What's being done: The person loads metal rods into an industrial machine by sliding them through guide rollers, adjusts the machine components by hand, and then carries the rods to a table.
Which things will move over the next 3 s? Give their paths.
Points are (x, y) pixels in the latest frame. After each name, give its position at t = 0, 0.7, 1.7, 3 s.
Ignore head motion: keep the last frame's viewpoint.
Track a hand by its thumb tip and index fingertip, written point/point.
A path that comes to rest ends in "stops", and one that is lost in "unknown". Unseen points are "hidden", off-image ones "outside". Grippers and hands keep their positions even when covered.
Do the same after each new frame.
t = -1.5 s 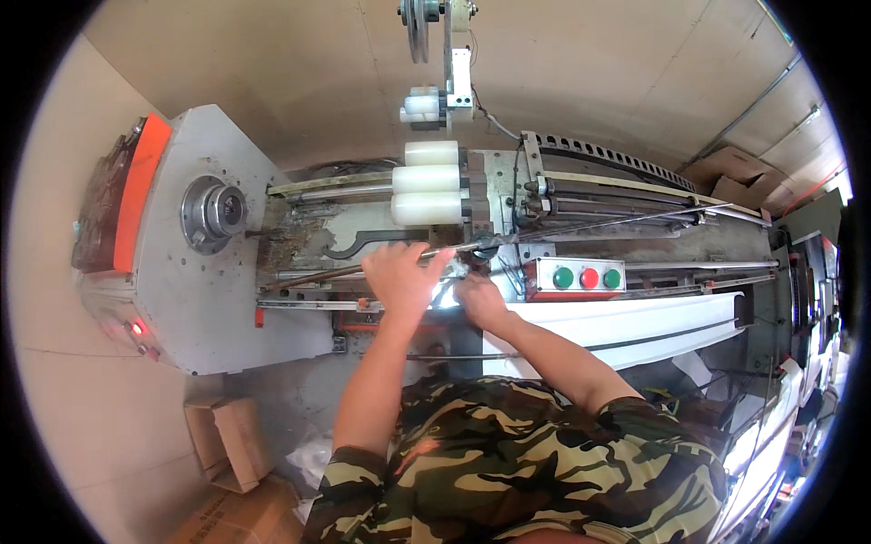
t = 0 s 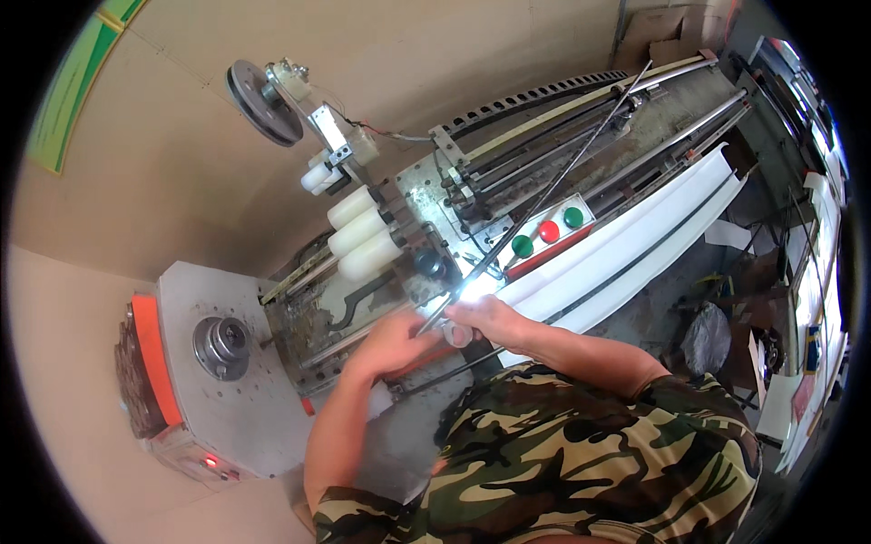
long dark metal rod: (487, 261) (515, 240) (515, 227) (575, 303)
left hand: (437, 337)/(422, 337) (430, 347)/(425, 356) (419, 343)/(420, 327) (467, 380)/(467, 369)
right hand: (446, 310)/(452, 331) (450, 328)/(446, 336) (421, 342)/(420, 349) (572, 293)/(553, 298)

